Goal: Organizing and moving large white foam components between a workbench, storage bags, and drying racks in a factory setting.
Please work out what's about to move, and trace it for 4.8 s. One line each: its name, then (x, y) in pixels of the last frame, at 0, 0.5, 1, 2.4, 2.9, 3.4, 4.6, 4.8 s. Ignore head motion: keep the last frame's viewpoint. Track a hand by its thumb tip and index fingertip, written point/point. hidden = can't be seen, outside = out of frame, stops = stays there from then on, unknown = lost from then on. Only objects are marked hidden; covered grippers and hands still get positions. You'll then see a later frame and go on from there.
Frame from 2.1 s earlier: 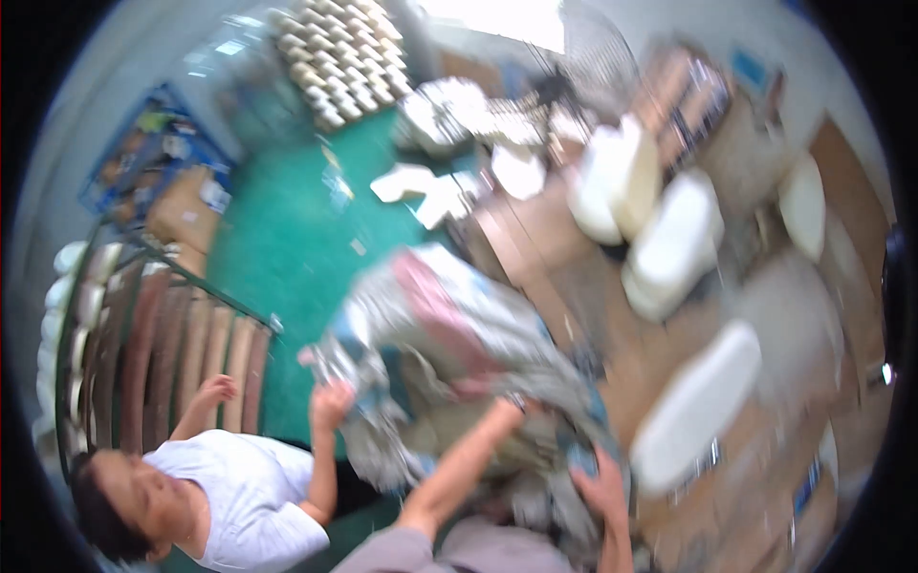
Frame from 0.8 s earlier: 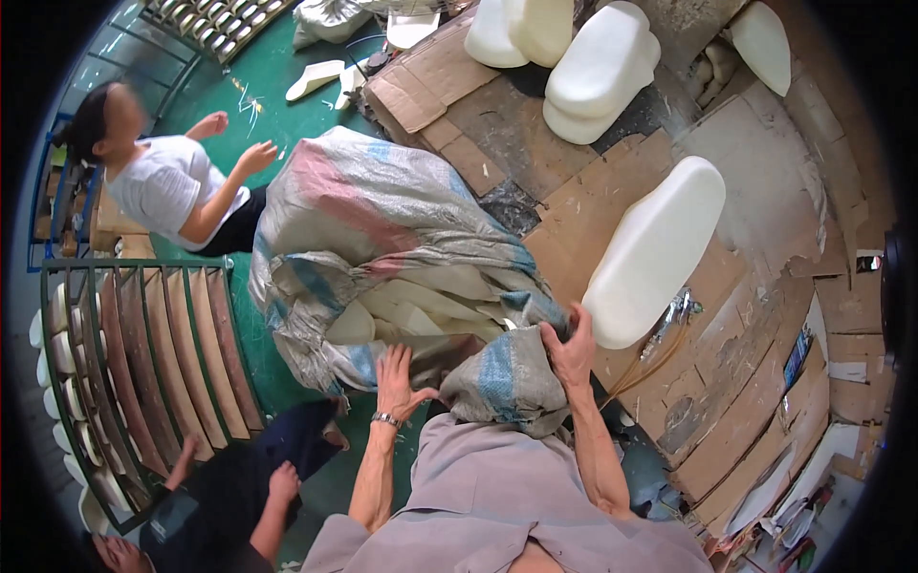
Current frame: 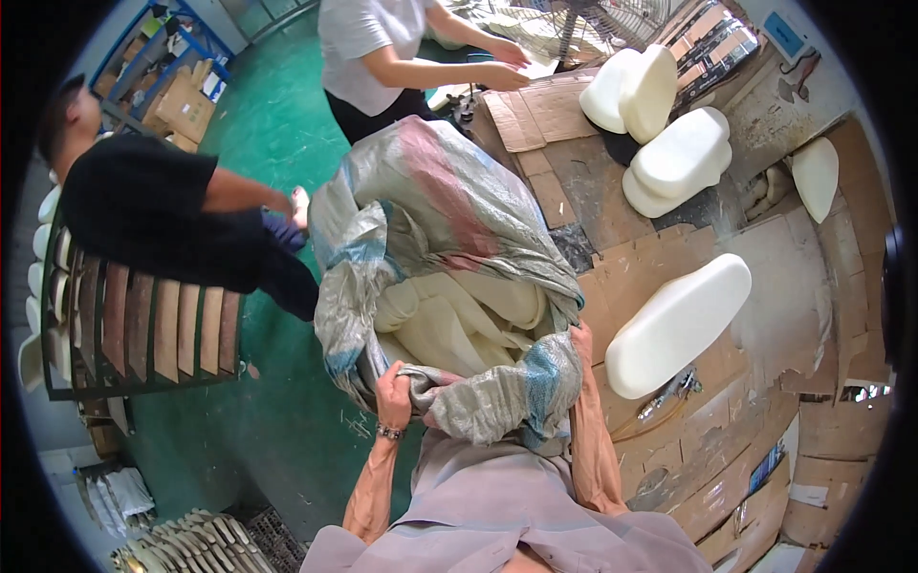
striped woven sack: (445, 272) (461, 312) (446, 323) (474, 315) (455, 314) (486, 318) stops
yellowish foam seat pad: (394, 305) (394, 305) (394, 305) (394, 305) (394, 305) (388, 372) (689, 335) (767, 309)
left hand: (406, 376)/(410, 379) (439, 419)/(451, 413) (399, 378)/(383, 390) (345, 327)/(363, 302) (380, 329)/(384, 328) (359, 351)/(376, 351) (688, 260)/(692, 269) (709, 223)/(717, 236)
right hand: (565, 325)/(560, 313) (594, 361)/(584, 338) (476, 361)/(472, 343) (500, 390)/(499, 388) (472, 377)/(472, 365) (455, 379)/(442, 324) (661, 463)/(755, 454) (685, 420)/(731, 399)

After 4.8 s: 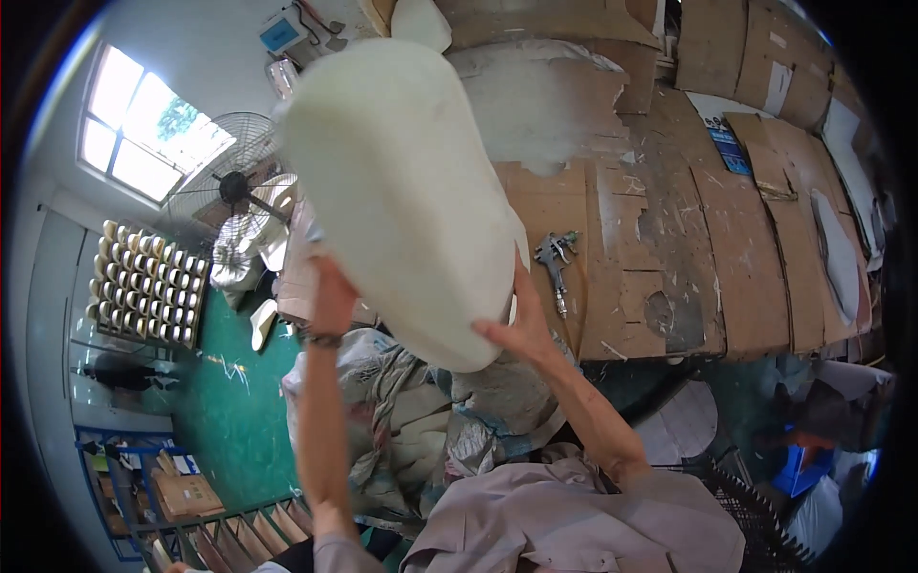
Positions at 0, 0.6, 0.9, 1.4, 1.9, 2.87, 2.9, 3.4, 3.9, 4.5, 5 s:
metal spray gun: (555, 265) (555, 265) (561, 258) (599, 280) (631, 442) (544, 485) (542, 483) (533, 486) (548, 500) (536, 516) (558, 530)
yellowish foam seat pad: (399, 201) (467, 240) (460, 245) (460, 245) (460, 245) (466, 249) (466, 249) (472, 246) stops
left hand: (314, 254)/(343, 233) (482, 318)/(453, 297) (499, 392)/(471, 361) (477, 376)/(471, 366) (513, 365)/(508, 363) (486, 329)/(474, 332) (486, 330)/(473, 332) (489, 331)/(477, 332) (473, 335)/(479, 330) (463, 337)/(474, 332) (460, 338)/(472, 330)
right hand: (474, 327)/(513, 243) (551, 277)/(546, 276) (550, 294)/(567, 273) (581, 309)/(591, 316) (600, 463)/(613, 454) (517, 509)/(550, 470) (514, 508)/(548, 468) (509, 498)/(542, 460) (521, 507)/(560, 476) (517, 524)/(551, 491) (542, 536)/(572, 503)

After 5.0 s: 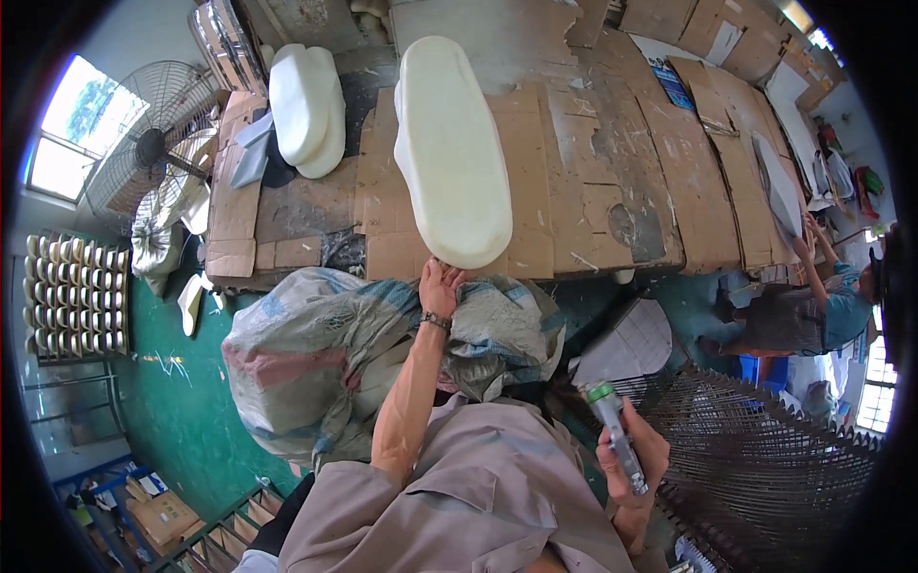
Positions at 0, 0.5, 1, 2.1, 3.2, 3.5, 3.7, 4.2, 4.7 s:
metal spray gun: (615, 434) (602, 454) (627, 437) (660, 394) (575, 288) (563, 245) (550, 235) (576, 270) (565, 314)
yellowish foam seat pad: (453, 150) (463, 155) (464, 152) (452, 139) (246, 163) (239, 168) (248, 144) (189, 146) (221, 169)
left hand: (430, 259)/(440, 250) (426, 260)/(439, 249) (424, 259)/(439, 249) (436, 248)/(439, 239) (473, 224)/(441, 225) (456, 236)/(424, 231) (457, 229)/(436, 231) (390, 222)/(366, 226) (253, 220)/(245, 225)
right hand: (600, 446)/(626, 399) (595, 467)/(612, 423) (614, 449)/(637, 409) (645, 413)/(667, 362) (563, 307)/(573, 271) (548, 253)/(551, 246) (531, 242)/(537, 233) (561, 278)/(561, 270) (551, 327)/(557, 310)

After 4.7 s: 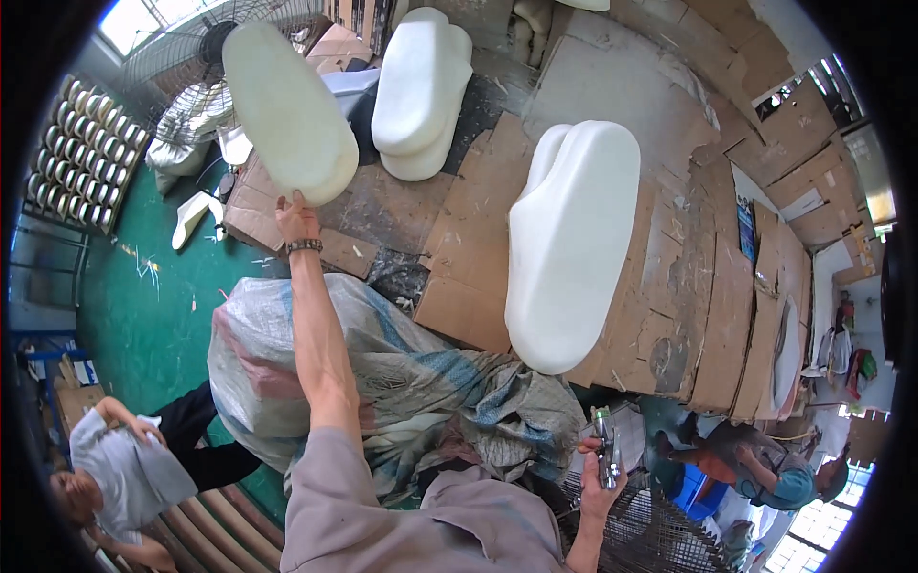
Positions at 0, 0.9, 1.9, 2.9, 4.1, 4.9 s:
metal spray gun: (604, 447) (640, 504) (640, 537) (609, 560) (657, 536) (648, 504)
yellowish foam seat pad: (290, 115) (430, 241) (430, 241) (430, 241) hidden hidden
white foam seat pad: (577, 244) (570, 242) (574, 246) (575, 250) (585, 253) (526, 179)
left hand: (298, 189)/(285, 188) (535, 328)/(504, 297) (512, 352)/(503, 329) (502, 341)/(504, 325) (523, 349)/(518, 331) (498, 295)/(487, 267)
right hand: (589, 456)/(597, 439) (623, 512)/(661, 480) (621, 542)/(655, 510) (601, 566)/(624, 539) (640, 543)/(668, 512) (633, 514)/(656, 480)

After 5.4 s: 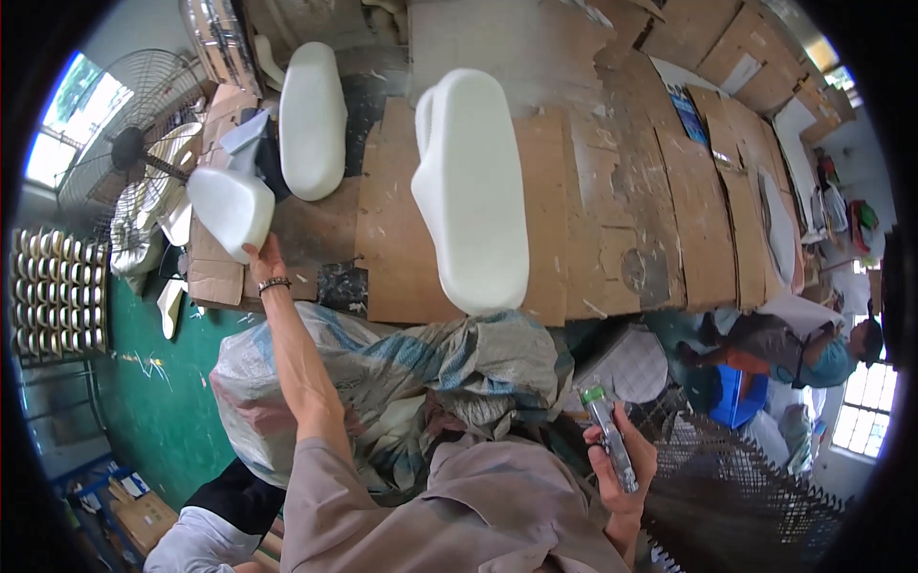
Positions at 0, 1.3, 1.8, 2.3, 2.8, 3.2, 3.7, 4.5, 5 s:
metal spray gun: (610, 437) (636, 459) (619, 488) (619, 498) (618, 510) (641, 485) (660, 450) (604, 433) (609, 433)
white foam seat pad: (231, 211) (262, 211) stops
white foam seat pad: (475, 189) (475, 189) (475, 189) (475, 189) (475, 189) (475, 189) (483, 198) (279, 135) (282, 148)
left hand: (246, 240)/(249, 231) (549, 397)/(549, 370) (524, 366)/(518, 357) (518, 373)/(509, 366) (513, 383)/(511, 374) (489, 323)/(476, 304) (469, 279)/(465, 272) (264, 178)/(279, 170) (387, 255)/(395, 251)
right hand: (593, 447)/(615, 406) (614, 474)/(646, 436) (607, 497)/(631, 459) (607, 509)/(630, 473) (607, 525)/(627, 486) (628, 492)/(652, 456) (640, 467)/(666, 419) (588, 444)/(611, 400) (593, 444)/(621, 400)

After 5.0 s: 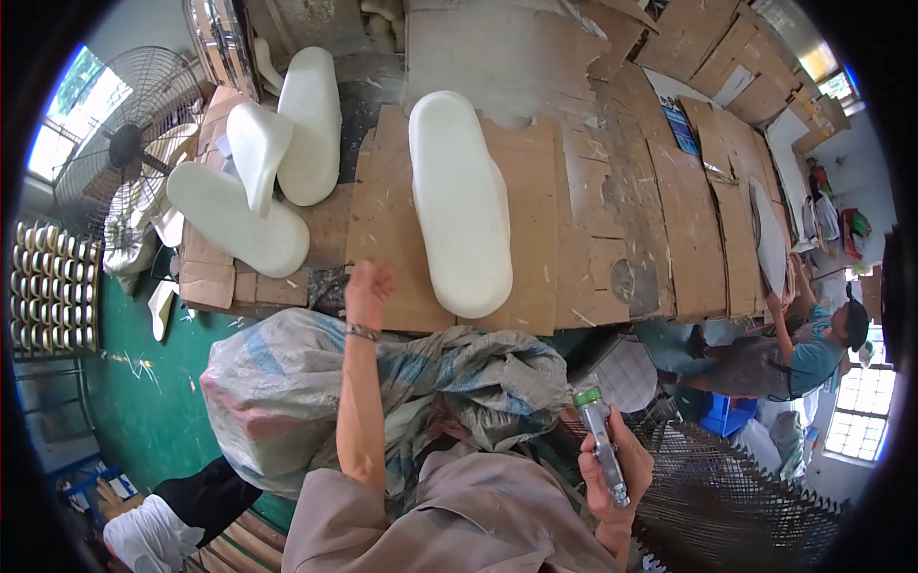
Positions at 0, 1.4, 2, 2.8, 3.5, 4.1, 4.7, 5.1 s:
metal spray gun: (601, 441) (605, 498) (608, 500) (627, 467) (594, 444) (574, 446) (573, 455) (575, 448)
white foam seat pad: (460, 203) (460, 203) (460, 203) (461, 203) (408, 145) (302, 108) (267, 123) (235, 183)
left hand: (365, 263)/(373, 258) (497, 396)/(491, 377) (496, 395)/(488, 376) (452, 292)/(457, 292) (389, 249)/(396, 223) (296, 152)/(299, 141) (268, 153)/(265, 142) (260, 206)/(278, 209)
right hand: (584, 453)/(612, 407) (593, 508)/(614, 473) (598, 513)/(616, 476) (610, 477)/(634, 435) (578, 458)/(597, 414) (565, 458)/(581, 418) (559, 466)/(580, 426) (561, 462)/(584, 416)

